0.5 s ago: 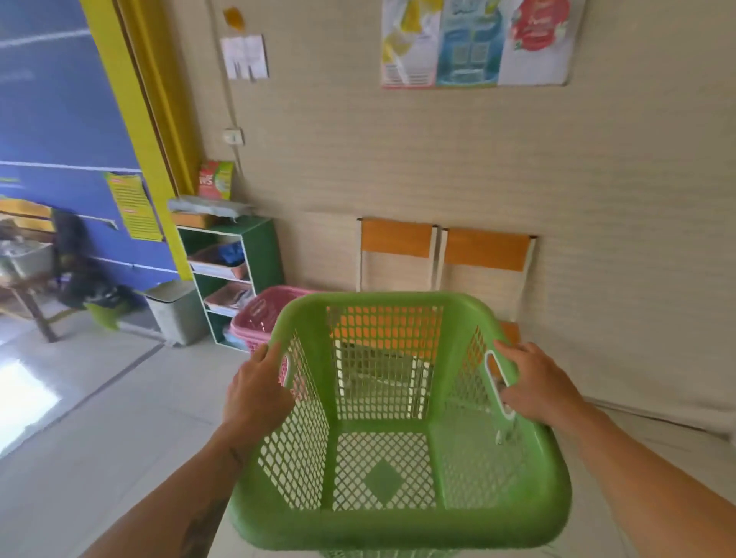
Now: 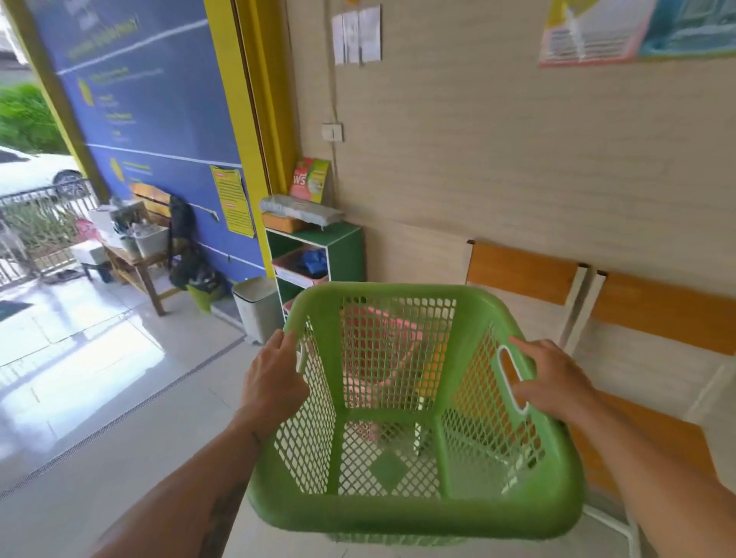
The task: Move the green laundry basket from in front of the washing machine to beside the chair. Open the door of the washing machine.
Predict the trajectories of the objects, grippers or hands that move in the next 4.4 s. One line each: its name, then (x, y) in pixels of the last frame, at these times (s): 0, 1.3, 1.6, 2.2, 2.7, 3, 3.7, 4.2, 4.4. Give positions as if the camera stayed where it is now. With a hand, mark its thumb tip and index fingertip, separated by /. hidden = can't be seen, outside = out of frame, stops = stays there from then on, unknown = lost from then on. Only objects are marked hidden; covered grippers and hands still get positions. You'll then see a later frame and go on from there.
green laundry basket: (408, 412) (368, 321) (364, 348) (370, 355) (370, 355) hidden hidden hidden hidden
left hand: (287, 380)/(297, 338) (326, 278)/(340, 265) (327, 309)/(338, 300) (337, 289)/(347, 291) (407, 265)/(418, 269) (491, 282)/(510, 288) outside unknown
right hand: (520, 395)/(509, 334) (413, 316)/(424, 299) (395, 344)/(413, 330) (389, 314)/(409, 311) (439, 298)/(468, 297) (513, 354)/(570, 359) unknown

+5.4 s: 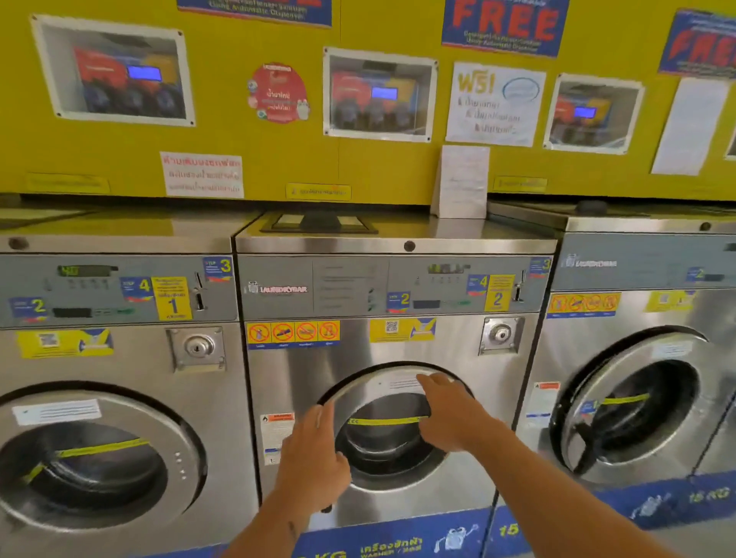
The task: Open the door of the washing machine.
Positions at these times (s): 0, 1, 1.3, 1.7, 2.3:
round steel washing machine door: (389, 427) (399, 438) (416, 475) (468, 512) (553, 512)
left hand: (345, 447)/(337, 401) (356, 445)/(354, 398) (374, 484)/(395, 460) (443, 440)/(473, 432) (575, 473)/(593, 424)
right hand: (424, 421)/(420, 371) (417, 423)/(405, 376) (440, 449)/(432, 409) (496, 512)/(505, 460) (664, 537)/(631, 455)

